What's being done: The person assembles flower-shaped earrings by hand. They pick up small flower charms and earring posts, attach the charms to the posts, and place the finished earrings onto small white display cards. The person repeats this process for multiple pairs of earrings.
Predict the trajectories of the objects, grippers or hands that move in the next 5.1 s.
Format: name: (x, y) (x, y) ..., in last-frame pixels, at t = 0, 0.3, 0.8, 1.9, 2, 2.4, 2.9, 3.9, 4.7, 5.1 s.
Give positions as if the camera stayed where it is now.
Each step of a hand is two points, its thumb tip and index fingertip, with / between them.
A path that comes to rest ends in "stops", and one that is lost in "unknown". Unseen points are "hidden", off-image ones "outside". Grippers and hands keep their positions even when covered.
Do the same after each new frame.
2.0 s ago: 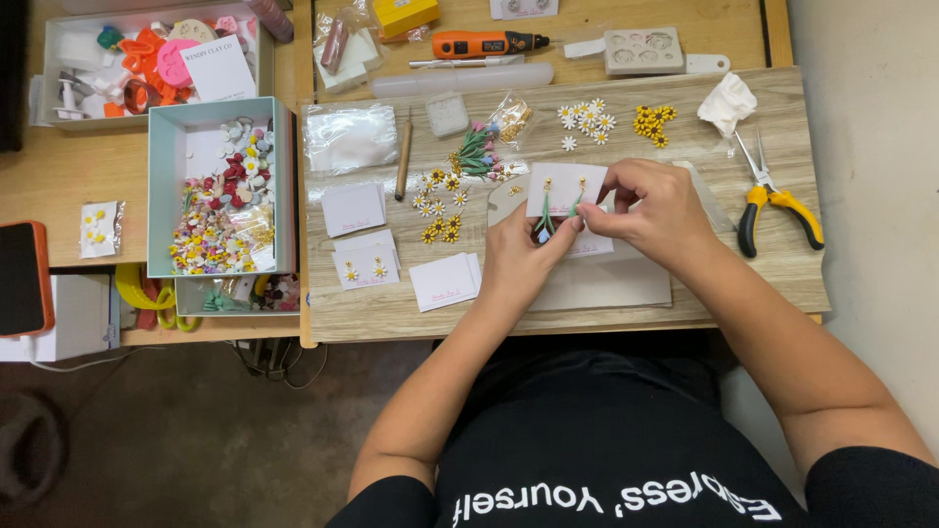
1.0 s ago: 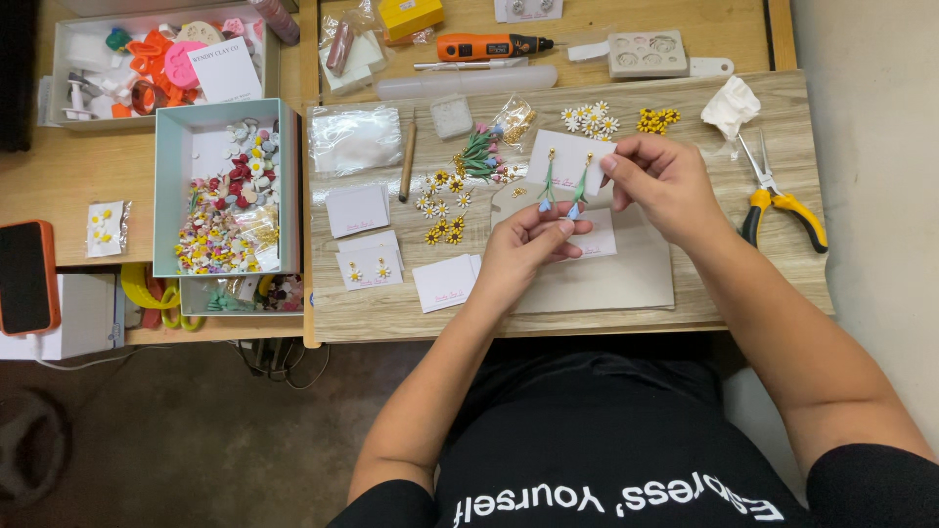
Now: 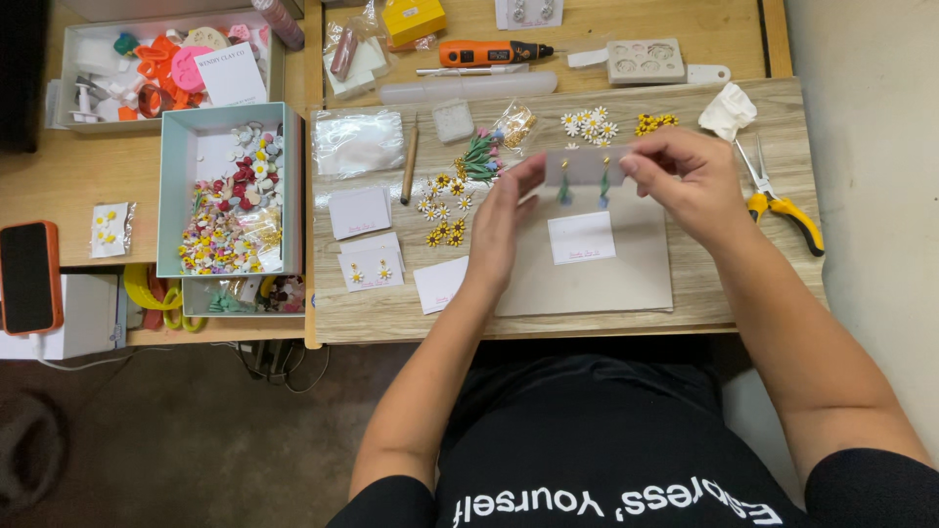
white display card with a pair of blue tulip earrings: (585, 167) (584, 164) (586, 162) (567, 201) (567, 200) (555, 186) (516, 234) stops
white display card with pink lettering: (581, 238) (581, 238) (581, 238) (581, 238) (581, 238) (581, 238) (581, 238) (581, 238) (620, 238) (618, 238)
left hand: (504, 173)/(543, 160) (511, 152)/(588, 176) (520, 163)/(602, 187) (532, 198)/(530, 188) (534, 198)/(530, 184) (483, 182)/(482, 160) (465, 183)/(463, 164) (558, 212)/(559, 205) (585, 248)/(589, 215) (584, 249)/(593, 214)
right hand: (624, 159)/(623, 154) (625, 157)/(625, 148) (619, 155)/(620, 146) (599, 189)/(592, 182) (601, 186)/(594, 178) (592, 172)/(584, 160) (554, 220)/(547, 215) (617, 254)/(627, 215) stops

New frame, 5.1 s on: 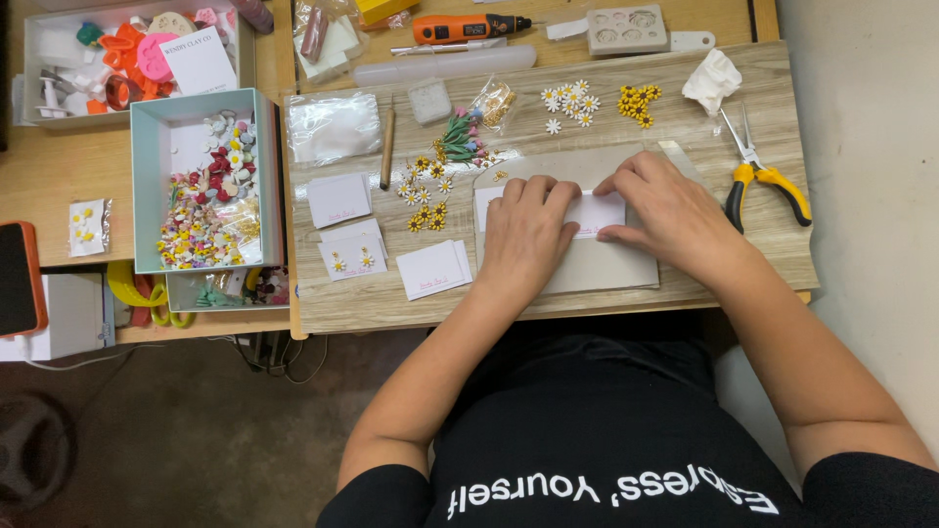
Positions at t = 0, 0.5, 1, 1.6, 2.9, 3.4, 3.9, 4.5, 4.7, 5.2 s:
white display card with pink lettering: (594, 214) (599, 214) (510, 188) (423, 200) (470, 157) (550, 174) (558, 174) (558, 174) (556, 179) (568, 180)
blue tulip earring with green stem: hidden hidden hidden (458, 149) (504, 185) (570, 196) (571, 211) (565, 201) stops
left hand: (567, 228)/(574, 192) (581, 214)/(576, 192) (496, 185)/(494, 180) (415, 200)/(414, 194) (489, 192)/(487, 172) (554, 196)/(553, 192) (559, 195)/(558, 192) (545, 194)/(549, 158) (553, 199)/(559, 165) (544, 195)/(545, 161)
right hand: (602, 234)/(605, 189) (614, 205)/(609, 195) (550, 178)/(551, 174) (457, 134)/(455, 125) (511, 180)/(512, 186) (576, 200)/(574, 198) (571, 195)/(572, 191) (561, 183)/(571, 185) (560, 181)/(570, 186) (597, 154)/(596, 123)

